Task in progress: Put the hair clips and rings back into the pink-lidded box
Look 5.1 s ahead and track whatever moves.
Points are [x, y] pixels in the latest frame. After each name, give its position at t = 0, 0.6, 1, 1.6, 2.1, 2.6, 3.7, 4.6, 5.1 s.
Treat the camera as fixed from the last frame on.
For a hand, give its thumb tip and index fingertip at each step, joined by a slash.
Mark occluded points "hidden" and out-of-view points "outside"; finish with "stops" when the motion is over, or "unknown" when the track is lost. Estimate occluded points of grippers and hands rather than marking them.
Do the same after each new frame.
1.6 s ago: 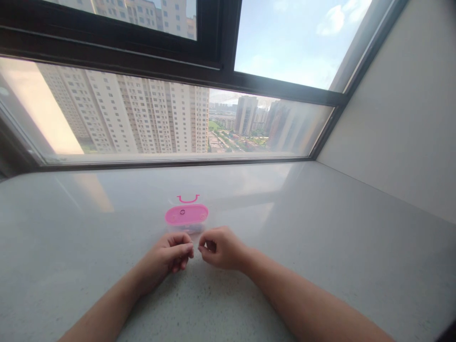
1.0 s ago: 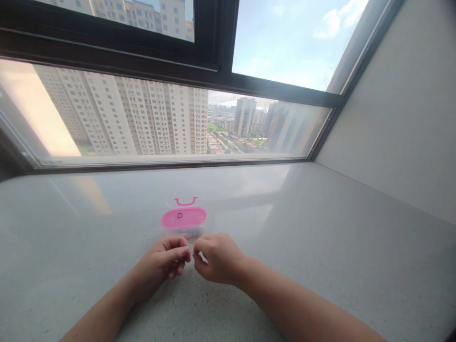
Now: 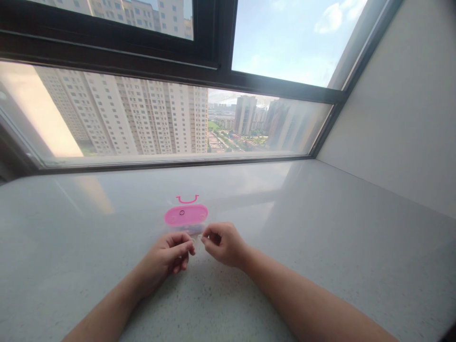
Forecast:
small silver ring: [202, 237] [199, 238] [199, 244] [199, 245] [190, 237] [189, 218] [194, 220] [194, 220] hidden
left hand: [194, 243]/[192, 252] [199, 246]/[197, 254] [201, 248]/[200, 255] [199, 247]/[196, 250] [188, 239]/[188, 242] [187, 217]/[187, 220] [185, 197]/[182, 194] [168, 192]/[175, 191] [186, 207]/[182, 206]
right hand: [203, 242]/[205, 246] [203, 241]/[202, 246] [202, 246]/[200, 250] [205, 249]/[198, 250] [206, 239]/[203, 242] [211, 229]/[212, 234] [214, 221]/[212, 217] [202, 231]/[221, 194] [204, 234]/[198, 207]

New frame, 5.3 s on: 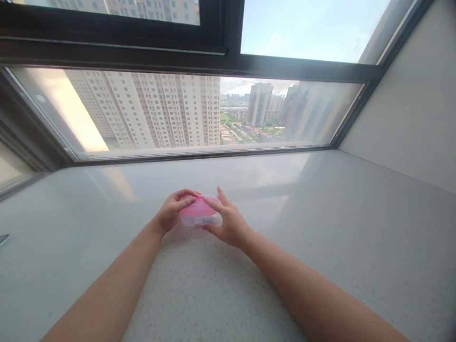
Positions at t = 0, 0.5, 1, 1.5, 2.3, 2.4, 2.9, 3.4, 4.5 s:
clear plastic box with pink lid and handle: [199, 212] [197, 214] [195, 215] [196, 216] [254, 189] stops
left hand: [197, 199]/[197, 196] [197, 203]/[201, 202] [197, 204]/[200, 201] [192, 202]/[198, 196] [172, 200]/[168, 200] [170, 202]/[168, 206] [181, 217]/[180, 232] [177, 217]/[166, 236] [170, 216]/[160, 233]
right hand: [205, 228]/[205, 198] [199, 226]/[202, 204] [201, 224]/[201, 203] [203, 228]/[199, 203] [242, 196]/[258, 176] [234, 199]/[242, 184] [214, 212]/[222, 221] [216, 211]/[222, 220] [224, 218]/[225, 226]

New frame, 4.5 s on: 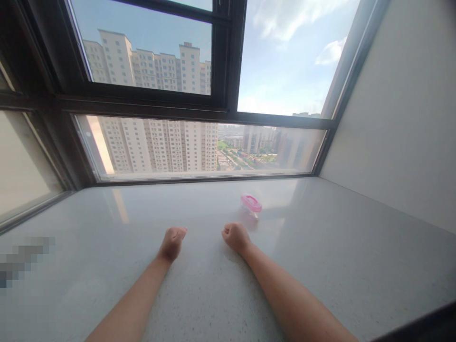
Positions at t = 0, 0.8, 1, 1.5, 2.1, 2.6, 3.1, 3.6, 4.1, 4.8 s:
clear plastic box with pink lid and handle: [251, 207] [251, 207] [251, 207] [251, 207] [251, 207] [251, 207] [251, 207] [251, 207] [251, 207] [223, 217]
left hand: [185, 228]/[177, 241] [185, 227]/[178, 242] [185, 227]/[178, 242] [184, 226]/[178, 242] [184, 226]/[178, 242] [184, 226]/[178, 241] [184, 226]/[178, 242] [185, 226]/[178, 241] [185, 226]/[178, 241] [201, 225]/[197, 238]
right hand: [227, 231]/[229, 239] [228, 231]/[232, 237] [227, 231]/[231, 238] [228, 231]/[231, 237] [227, 231]/[232, 236] [228, 231]/[233, 236] [227, 232]/[233, 236] [227, 234]/[234, 237] [233, 220]/[235, 225] [225, 225]/[222, 208]

